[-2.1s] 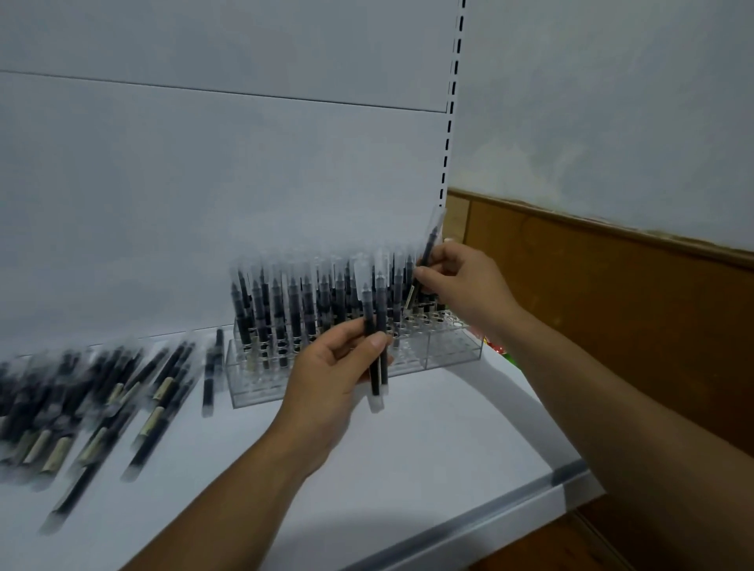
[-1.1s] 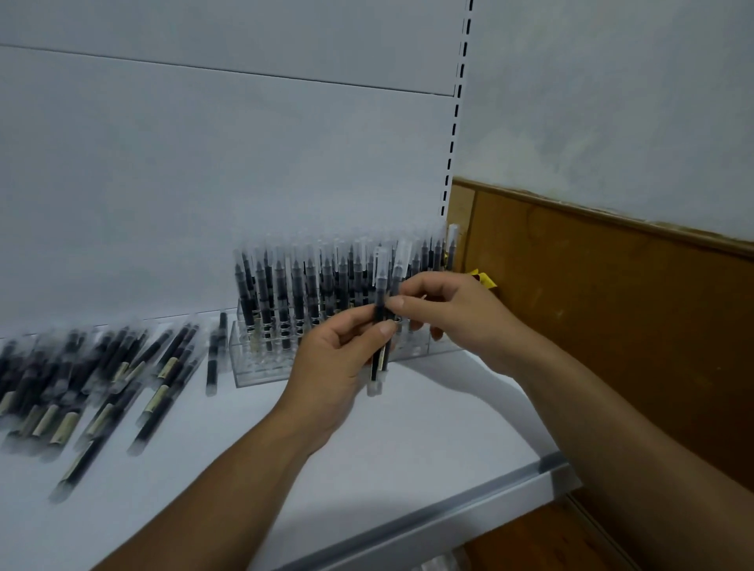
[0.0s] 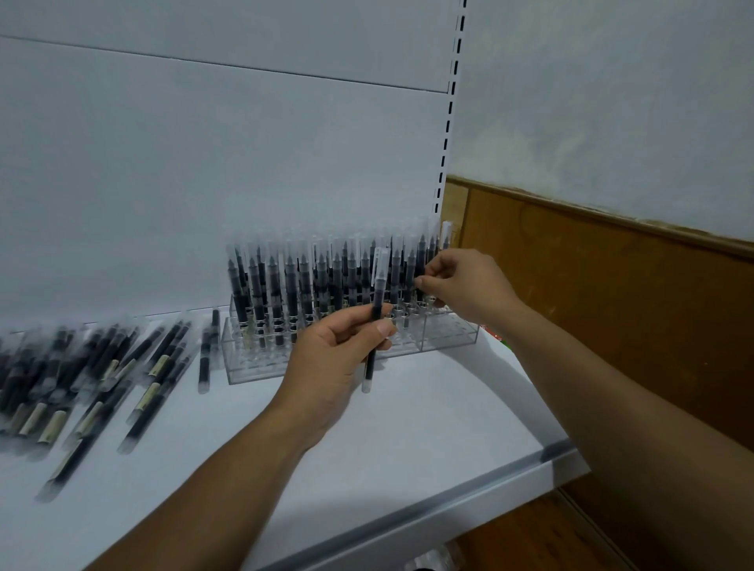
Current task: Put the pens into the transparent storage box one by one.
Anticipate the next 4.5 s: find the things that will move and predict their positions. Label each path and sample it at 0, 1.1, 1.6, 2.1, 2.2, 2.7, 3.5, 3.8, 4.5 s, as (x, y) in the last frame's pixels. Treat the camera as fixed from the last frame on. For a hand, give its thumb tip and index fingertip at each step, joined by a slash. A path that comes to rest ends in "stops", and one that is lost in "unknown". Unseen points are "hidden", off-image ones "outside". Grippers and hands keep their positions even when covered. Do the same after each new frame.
black pen with clear cap: (375, 318) (448, 251) (449, 244) (444, 242) (444, 243) (439, 274) hidden hidden hidden
left hand: (386, 326)/(392, 307) (393, 320)/(395, 307) (374, 351)/(372, 320) (372, 348)/(372, 317) (373, 349)/(373, 318) (375, 347)/(377, 313) outside/(0, 391) outside outside
right hand: (413, 277)/(423, 282) (457, 240)/(454, 245) (449, 224)/(453, 227) (440, 225)/(445, 227) (440, 224)/(447, 228) (427, 267)/(440, 275) (79, 385)/(90, 368) (8, 420)/(52, 363) (12, 391)/(41, 398)

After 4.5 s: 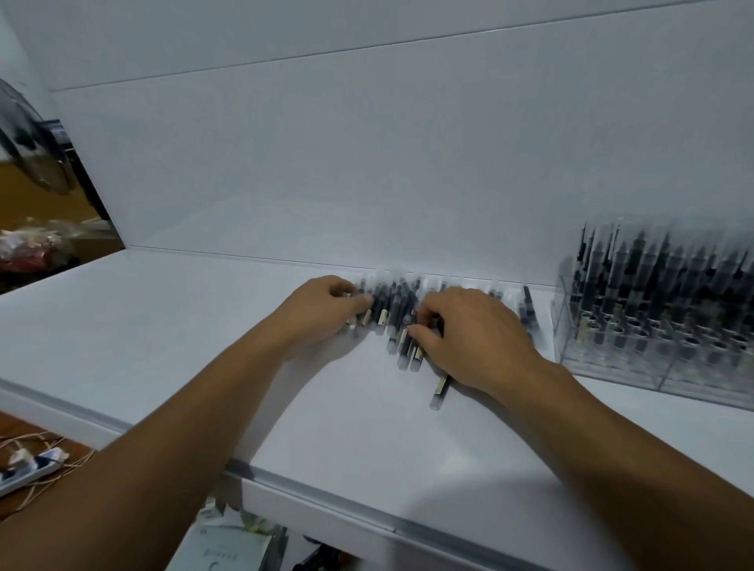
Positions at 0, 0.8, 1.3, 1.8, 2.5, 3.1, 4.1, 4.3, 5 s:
black pen with clear cap: hidden (414, 291) (479, 271) outside outside hidden hidden hidden hidden
black pen with clear cap: hidden (353, 283) (438, 266) outside outside outside outside outside outside
black pen with clear cap: hidden (341, 294) (426, 280) outside outside outside outside outside outside
left hand: (372, 299)/(360, 290) (356, 297)/(348, 302) (452, 282)/(439, 272) outside outside outside outside outside outside
right hand: (409, 316)/(420, 327) (428, 317)/(423, 311) (479, 301)/(476, 283) outside outside outside outside outside outside

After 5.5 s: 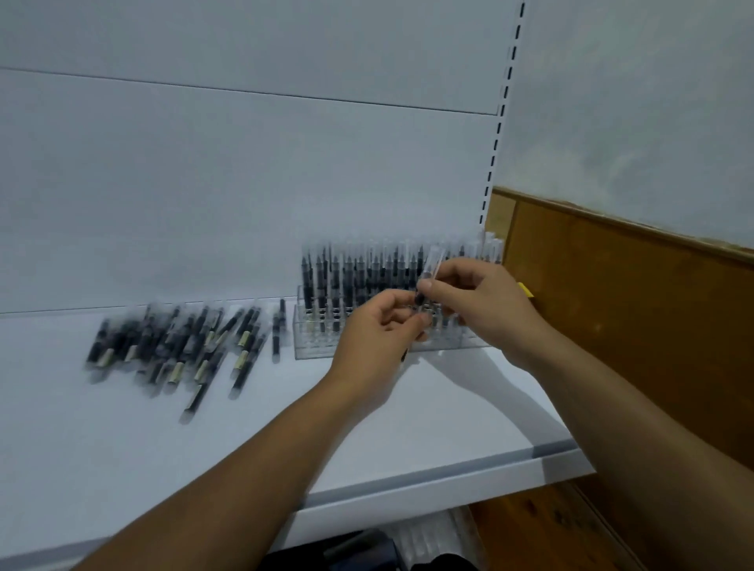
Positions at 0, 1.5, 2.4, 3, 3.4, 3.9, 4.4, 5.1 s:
black pen with clear cap: (421, 300) (301, 296) hidden hidden hidden hidden hidden hidden
black pen with clear cap: hidden hidden hidden hidden (174, 395) (177, 378) (179, 324) (349, 254)
black pen with clear cap: hidden hidden hidden hidden hidden (118, 369) (129, 318) (278, 312)
black pen with clear cap: hidden hidden hidden hidden hidden hidden (135, 348) (256, 348)
left hand: (431, 315)/(427, 297) (313, 330)/(287, 295) (138, 316)/(123, 306) (113, 338)/(95, 329) (136, 363)/(104, 356) (129, 356)/(120, 350) (134, 308)/(143, 303) (282, 316)/(301, 317)
right hand: (419, 281)/(424, 290) (295, 281)/(315, 295) (127, 353)/(154, 320) (154, 344)/(172, 329) (144, 356)/(168, 330) (157, 343)/(171, 324) (159, 285)/(169, 274) (352, 227)/(358, 225)

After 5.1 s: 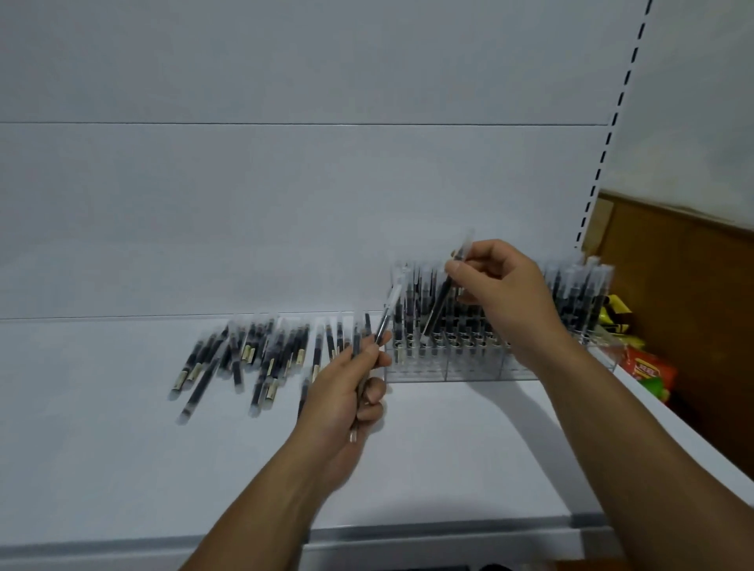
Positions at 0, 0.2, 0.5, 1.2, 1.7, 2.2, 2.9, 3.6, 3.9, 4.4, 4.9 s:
black pen with clear cap: (445, 288) (438, 284) (422, 297) hidden hidden hidden hidden hidden hidden hidden hidden
black pen with clear cap: (376, 341) (381, 345) (377, 343) (389, 346) (447, 286) (423, 318) hidden hidden hidden hidden hidden
black pen with clear cap: (356, 374) (359, 380) (354, 376) (360, 371) (367, 367) (368, 369) (394, 355) (447, 290) (443, 312) hidden hidden
left hand: (380, 347)/(395, 345) (376, 351)/(395, 364) (373, 352)/(390, 355) (379, 358)/(395, 354) (385, 361)/(402, 353) (386, 361)/(403, 354) (409, 373)/(417, 361) (423, 389)/(407, 333) (424, 389)/(407, 333) (409, 380)/(401, 330) (310, 397)/(295, 377)
right hand: (449, 262)/(455, 259) (438, 260)/(450, 260) (417, 272)/(430, 271) (406, 335)/(404, 339) (460, 253)/(461, 256) (420, 313)/(426, 314) (408, 321)/(412, 333) (456, 254)/(458, 261) (442, 289)/(453, 297) (439, 315)/(448, 326) (312, 389)/(340, 392)

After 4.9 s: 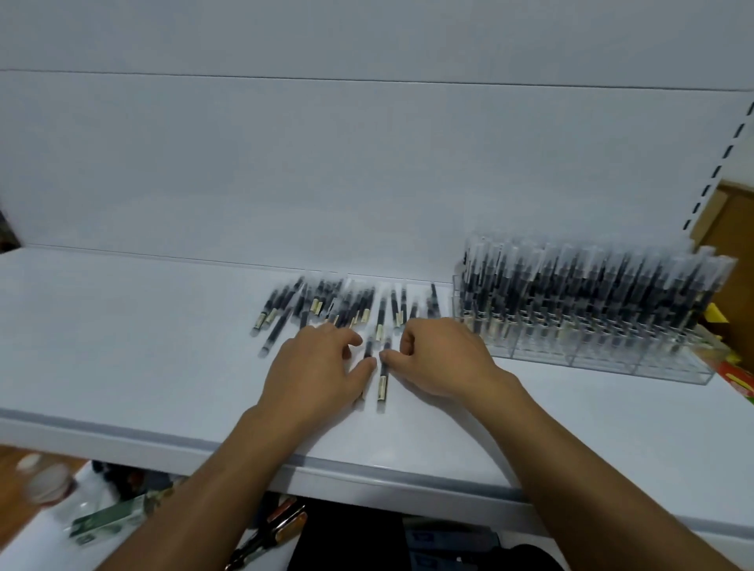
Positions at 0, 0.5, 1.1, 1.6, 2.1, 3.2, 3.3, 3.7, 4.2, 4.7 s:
black pen with clear cap: (384, 374) (378, 379) (444, 336) (575, 251) (538, 291) hidden hidden hidden hidden hidden
black pen with clear cap: (365, 367) (350, 362) (394, 330) (448, 319) (451, 322) (593, 261) (588, 264) (559, 296) hidden hidden
left hand: (379, 351)/(364, 332) (352, 366)/(343, 364) (394, 327)/(395, 318) (449, 330)/(459, 321) (450, 333)/(462, 323) (459, 356)/(460, 331) (459, 359)/(454, 332) (458, 358)/(449, 333) (436, 343)/(438, 326) (368, 337)/(363, 342)
right hand: (380, 345)/(406, 353) (369, 358)/(402, 365) (430, 320)/(442, 327) (563, 251)/(572, 252) (527, 292)/(538, 294) (612, 234)/(611, 245) (600, 235)/(605, 247) (543, 283)/(557, 289) (439, 337)/(417, 330) (412, 306)/(416, 301)

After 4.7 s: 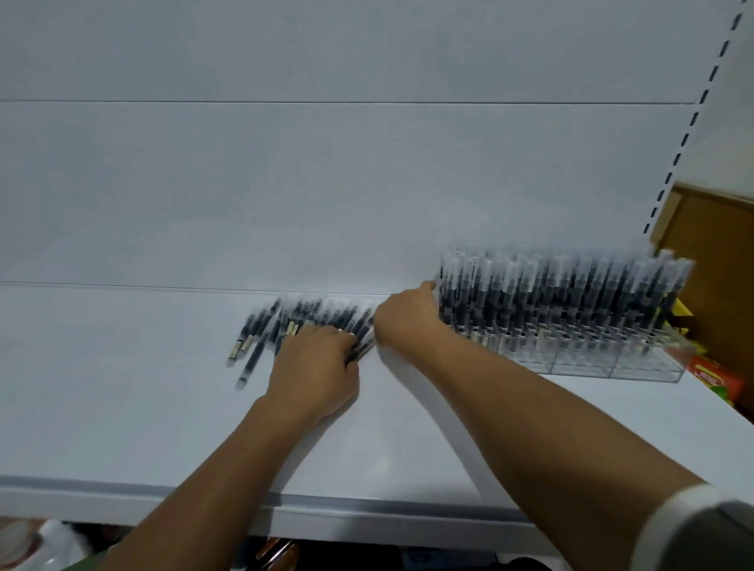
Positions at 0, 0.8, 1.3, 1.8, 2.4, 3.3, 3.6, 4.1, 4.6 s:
black pen with clear cap: hidden hidden (371, 343) (399, 396) (417, 421) (589, 272) (550, 292) hidden hidden
black pen with clear cap: (360, 350) (345, 344) (317, 355) (337, 372) (379, 303) (527, 312) (517, 311) (526, 315) (613, 262)
black pen with clear cap: hidden (341, 337) (294, 346) (322, 368) (361, 313) (505, 327) (497, 325) (505, 328) (503, 329)
left hand: (348, 359)/(345, 364) (315, 347)/(313, 353) (273, 353)/(273, 363) (314, 372)/(310, 376) (369, 325)/(364, 344) (507, 340)/(518, 348) (497, 341)/(512, 349) (505, 345)/(517, 349) (504, 345)/(520, 345)
right hand: (392, 323)/(396, 318) (379, 324)/(379, 329) (356, 351)/(363, 353) (395, 404)/(396, 337) (412, 408)/(405, 406) (589, 263)/(592, 262) (548, 280)/(557, 280) (553, 311)/(545, 312) (622, 251)/(613, 256)

